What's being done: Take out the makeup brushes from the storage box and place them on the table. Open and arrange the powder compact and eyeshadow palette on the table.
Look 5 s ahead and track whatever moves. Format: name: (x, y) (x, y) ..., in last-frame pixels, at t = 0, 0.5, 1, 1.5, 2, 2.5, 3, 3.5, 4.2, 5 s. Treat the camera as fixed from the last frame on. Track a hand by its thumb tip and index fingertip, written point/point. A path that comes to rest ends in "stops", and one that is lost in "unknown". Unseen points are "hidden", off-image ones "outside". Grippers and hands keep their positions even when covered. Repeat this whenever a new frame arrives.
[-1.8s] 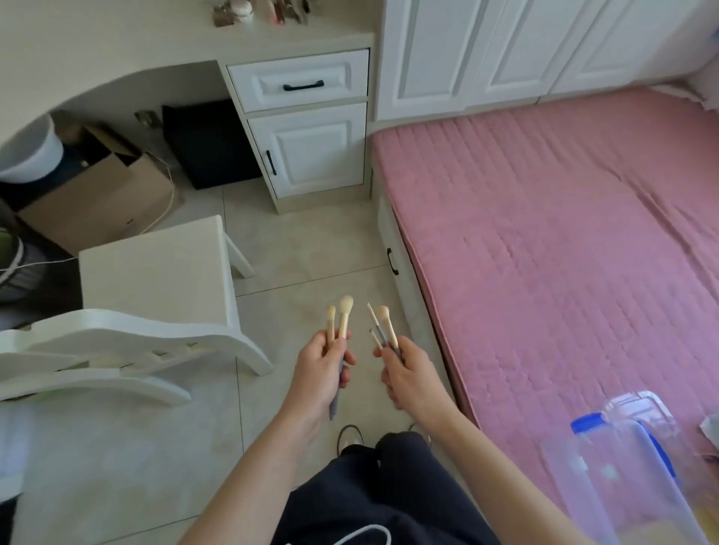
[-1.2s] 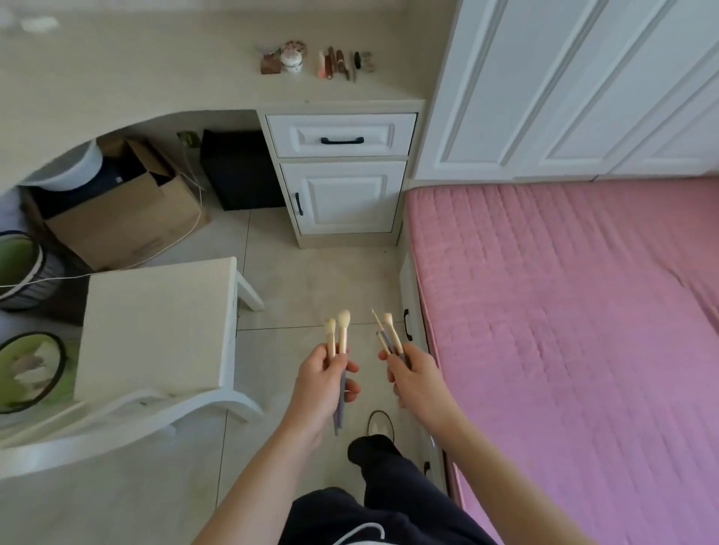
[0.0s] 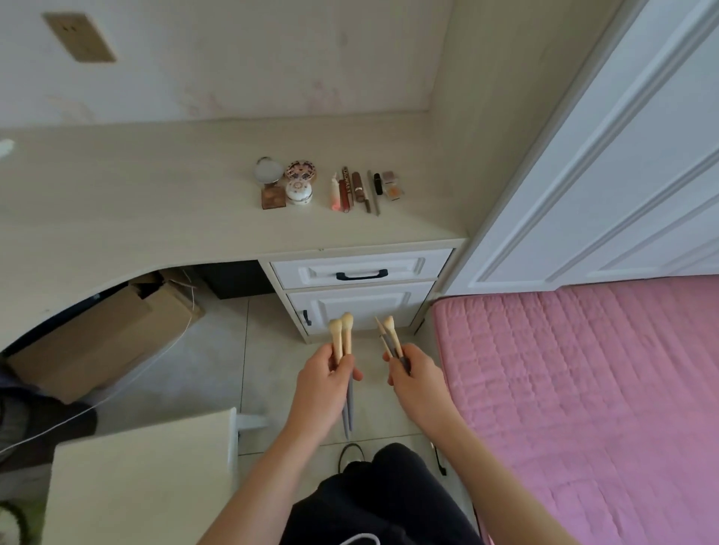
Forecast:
bunch of thick makeup brushes: (345, 373) (370, 265) (396, 209) (412, 189) (420, 194) (419, 196) (415, 194) stops
bunch of thin makeup brushes: (400, 357) (415, 255) (428, 200) (435, 194) (432, 194) (423, 191) stops
left hand: (350, 352)/(355, 359) (373, 251)/(375, 257) (399, 196)/(397, 201) (414, 184)/(414, 183) (420, 185)/(415, 190) (419, 190)/(411, 186) (413, 187)/(407, 186) (404, 170)/(405, 175) (305, 181)/(305, 174) (254, 174)/(252, 177)
right hand: (394, 357)/(385, 359) (412, 254)/(407, 260) (428, 201)/(422, 203) (433, 187)/(429, 186) (429, 189)/(426, 186) (437, 182)/(433, 181) (436, 187)/(434, 186) (430, 180)/(428, 181) (341, 165)/(337, 161) (269, 168)/(284, 162)

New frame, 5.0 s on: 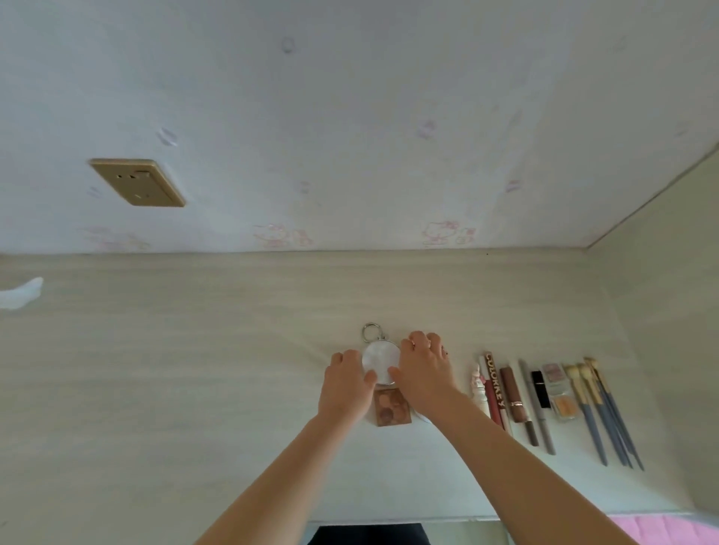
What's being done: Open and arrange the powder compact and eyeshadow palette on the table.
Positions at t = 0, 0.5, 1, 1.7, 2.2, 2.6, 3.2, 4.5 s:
round silver-white powder compact: (381, 361) (380, 361) (379, 356) (355, 376) (216, 392) (140, 414) (192, 388) (163, 439)
left hand: (367, 369)/(359, 364) (364, 363)/(364, 362) (365, 343)/(361, 358) (356, 405)/(334, 371) (212, 413)/(201, 371) (124, 450)/(142, 390) (182, 413)/(182, 370) (153, 458)/(164, 411)
right hand: (389, 363)/(405, 344) (386, 369)/(400, 342) (391, 351)/(395, 339) (375, 363)/(373, 360) (204, 404)/(223, 367) (107, 452)/(137, 389) (176, 414)/(185, 378) (155, 470)/(158, 426)

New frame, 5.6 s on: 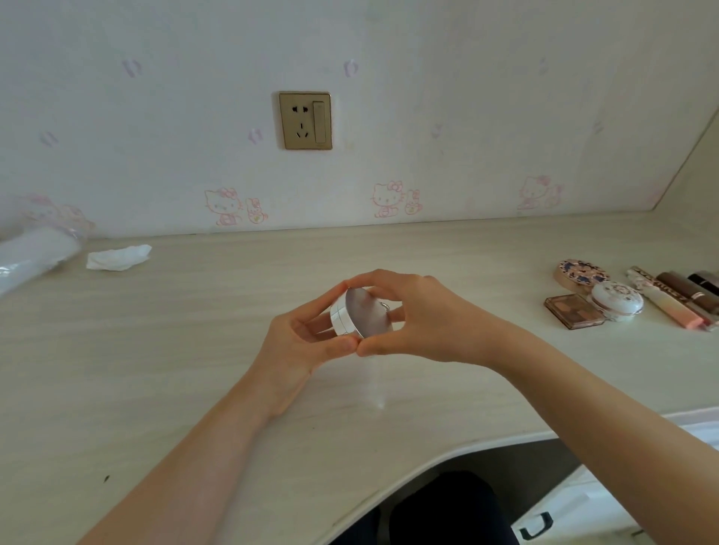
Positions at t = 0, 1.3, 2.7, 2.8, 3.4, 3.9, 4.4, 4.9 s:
round silver-white powder compact: (361, 316) (355, 312) (357, 345) (356, 344) (356, 343) (356, 337) (332, 286) (321, 259)
left hand: (361, 348)/(356, 285) (361, 352)/(349, 286) (358, 373)/(330, 301) (355, 373)/(326, 316) (353, 368)/(330, 317) (354, 362)/(336, 340) (330, 302)/(321, 276) (319, 273)/(310, 256)
right hand: (354, 349)/(341, 285) (358, 329)/(327, 285) (354, 312)/(338, 310) (352, 308)/(337, 307) (374, 347)/(383, 301) (364, 357)/(372, 332) (342, 298)/(347, 280) (329, 268)/(332, 254)

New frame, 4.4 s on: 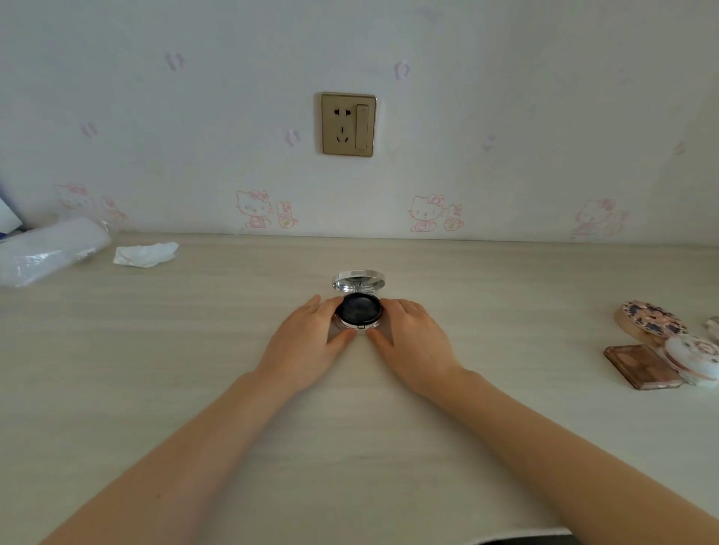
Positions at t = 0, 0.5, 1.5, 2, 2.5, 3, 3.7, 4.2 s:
round silver-white powder compact: (359, 307) (350, 274) stops
ornate blue and rose-gold compact: (650, 321) (650, 321) (650, 321) (650, 321) (650, 321) (647, 316) (652, 298) (577, 296)
left hand: (357, 326)/(349, 295) (346, 290)/(339, 270) (406, 329)/(404, 302) (555, 344)/(555, 326) (629, 316)/(597, 300) (643, 315)/(610, 321) (633, 301)/(619, 280) (560, 307)/(545, 273)
right hand: (370, 323)/(377, 302) (359, 285)/(362, 270) (469, 328)/(469, 294) (652, 353)/(640, 322) (675, 311)/(677, 299) (668, 314)/(669, 322) (670, 288)/(675, 268) (595, 287)/(592, 266)

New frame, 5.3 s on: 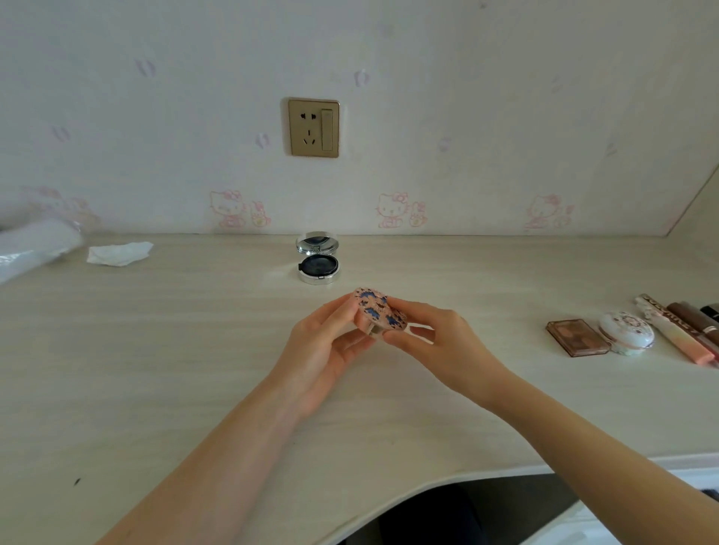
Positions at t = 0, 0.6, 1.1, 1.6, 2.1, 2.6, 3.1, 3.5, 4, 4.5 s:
ornate blue and rose-gold compact: (380, 312) (380, 313) (377, 315) (383, 321) (379, 319) (381, 334) (382, 336) (381, 336) (380, 335) (379, 307)
left hand: (358, 302)/(373, 312) (373, 324)/(374, 292) (361, 319)/(373, 292) (368, 333)/(373, 305) (367, 335)/(363, 313) (376, 353)/(369, 327) (376, 354)/(369, 331) (375, 353)/(368, 325) (381, 356)/(371, 323) (371, 325)/(364, 300)
right hand: (385, 330)/(381, 295) (365, 337)/(366, 284) (373, 337)/(362, 285) (386, 305)/(368, 288) (377, 275)/(366, 284) (373, 295)/(362, 301) (373, 300)/(361, 304) (399, 286)/(395, 263) (391, 362)/(392, 323) (392, 322)/(390, 301)

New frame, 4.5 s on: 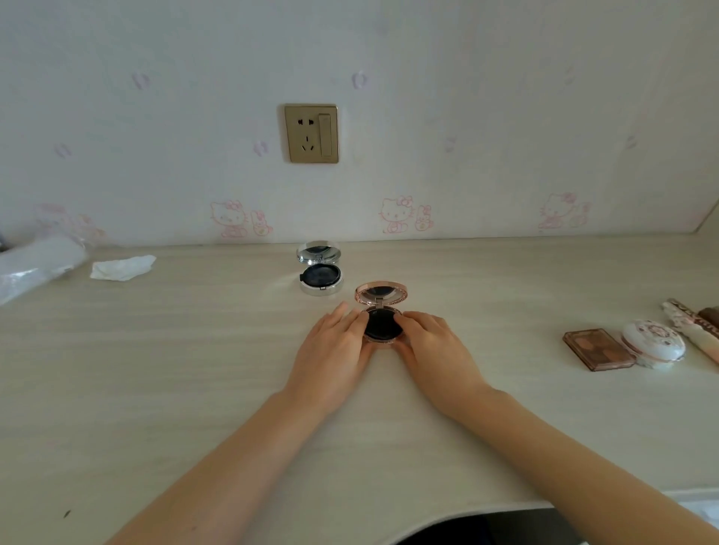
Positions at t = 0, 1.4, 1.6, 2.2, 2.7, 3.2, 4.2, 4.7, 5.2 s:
ornate blue and rose-gold compact: (382, 319) (368, 273) stops
small white floral powder case: (653, 344) (653, 344) (653, 344) (653, 344) (653, 344) (652, 343) (586, 308) (458, 329) (399, 339)
left hand: (374, 339)/(366, 312) (355, 305)/(355, 288) (368, 317)/(373, 297) (509, 348)/(512, 346) (630, 327)/(602, 316) (640, 327)/(610, 357) (577, 302)/(582, 296) (441, 309)/(460, 321) (407, 362)/(408, 333)
right hand: (396, 336)/(394, 312) (387, 287)/(380, 267) (407, 297)/(402, 275) (582, 325)/(570, 302) (670, 335)/(669, 323) (676, 340)/(675, 361) (616, 333)/(612, 279) (471, 340)/(458, 293) (414, 336)/(400, 307)

